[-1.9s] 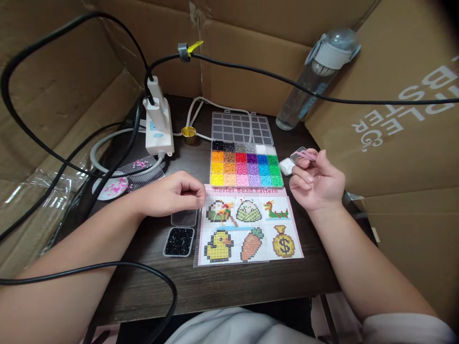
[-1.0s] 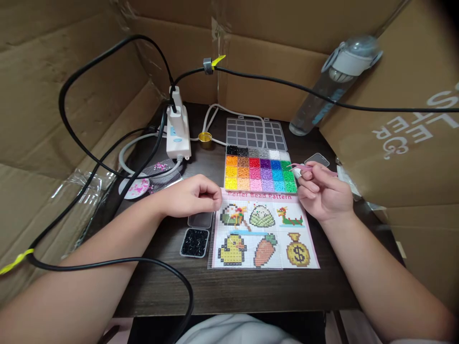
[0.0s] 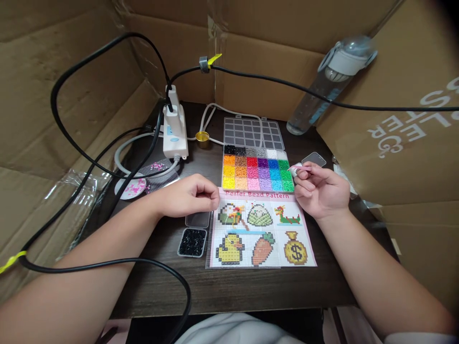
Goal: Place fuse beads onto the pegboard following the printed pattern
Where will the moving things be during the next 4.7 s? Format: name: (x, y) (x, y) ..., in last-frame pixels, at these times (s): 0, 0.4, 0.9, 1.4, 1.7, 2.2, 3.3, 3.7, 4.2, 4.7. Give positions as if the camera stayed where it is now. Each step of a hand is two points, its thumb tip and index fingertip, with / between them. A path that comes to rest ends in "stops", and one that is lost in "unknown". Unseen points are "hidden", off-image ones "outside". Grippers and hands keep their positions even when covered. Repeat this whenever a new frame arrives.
pink tweezers: (301, 169) (303, 170) (301, 172) (301, 173) (321, 159) (275, 150) (261, 169) stops
right hand: (309, 170)/(308, 166) (309, 170)/(307, 168) (305, 172)/(305, 167) (303, 174)/(302, 168) (306, 159)/(312, 156) (267, 148)/(260, 151) (253, 167)/(247, 170) stops

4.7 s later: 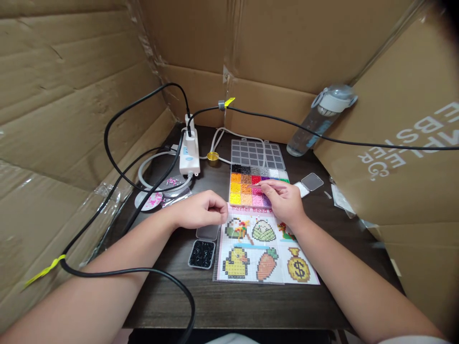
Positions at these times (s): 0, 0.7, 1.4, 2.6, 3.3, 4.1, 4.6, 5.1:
pink tweezers: (266, 185) (263, 185) (260, 183) (258, 180) (258, 181) (257, 180) (280, 186) (269, 222)
right hand: (261, 184)/(256, 187) (257, 184)/(250, 186) (252, 183)/(247, 185) (252, 178)/(247, 180) (251, 179)/(247, 180) (249, 179)/(245, 179) (271, 182)/(267, 182) (264, 221)/(259, 220)

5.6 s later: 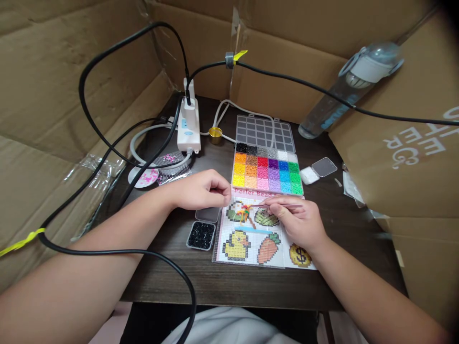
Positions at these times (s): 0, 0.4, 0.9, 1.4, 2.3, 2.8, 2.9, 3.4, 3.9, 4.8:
pink tweezers: (273, 205) (273, 205) (277, 158) (263, 161) (290, 175) (274, 205) (273, 204) (273, 205) (305, 181) (320, 175)
right hand: (268, 205)/(263, 204) (267, 204)/(263, 204) (269, 159)/(265, 159) (256, 157)/(250, 158) (277, 172)/(273, 173) (267, 203)/(264, 202) (267, 203)/(263, 203) (267, 204)/(263, 203) (318, 179)/(309, 182) (331, 166)/(329, 170)

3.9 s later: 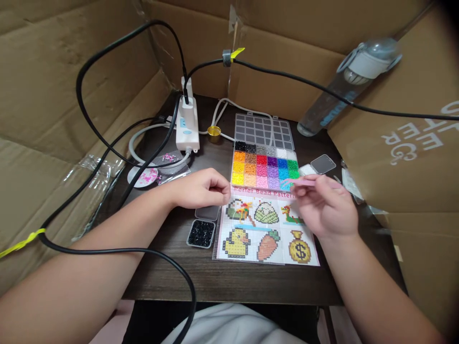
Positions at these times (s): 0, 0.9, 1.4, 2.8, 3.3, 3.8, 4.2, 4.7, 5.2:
pink tweezers: (304, 179) (318, 172) (315, 172) (287, 200) (287, 201) (287, 201) (293, 195) (272, 200) (271, 201)
right hand: (317, 176)/(308, 179) (330, 163)/(327, 168) (325, 164)/(324, 168) (283, 198)/(279, 198) (280, 200)/(276, 202) (281, 199)/(278, 202) (283, 193)/(278, 194) (264, 200)/(260, 199) (262, 202)/(257, 202)

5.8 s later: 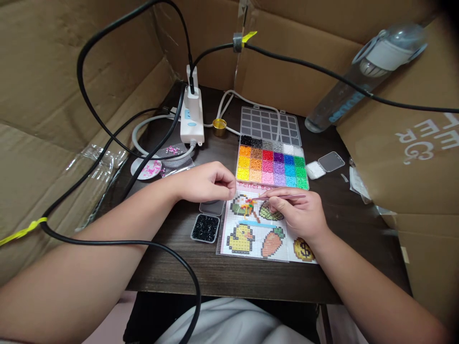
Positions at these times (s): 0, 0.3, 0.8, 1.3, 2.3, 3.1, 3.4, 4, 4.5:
pink tweezers: (277, 197) (277, 197) (277, 198) (277, 198) (276, 198) (309, 187) (305, 190) stops
right hand: (267, 197)/(263, 197) (267, 197)/(262, 197) (268, 197)/(263, 197) (267, 198)/(262, 198) (267, 199)/(262, 198) (300, 187)/(296, 188) (297, 189)/(293, 190) stops

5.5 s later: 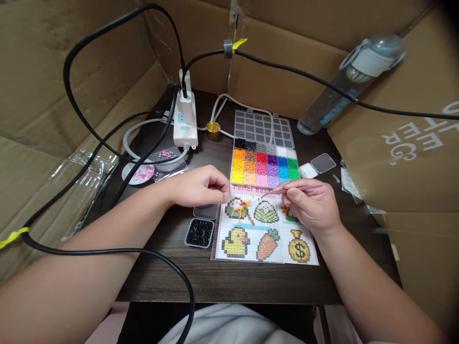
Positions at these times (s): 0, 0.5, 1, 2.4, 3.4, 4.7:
pink tweezers: (287, 191) (270, 198) (269, 199) (316, 169) (296, 183) (285, 191)
right hand: (284, 189)/(281, 188) (259, 198)/(255, 199) (259, 199)/(255, 200) (320, 162)/(312, 166) (288, 181)/(284, 181) (278, 190)/(273, 191)

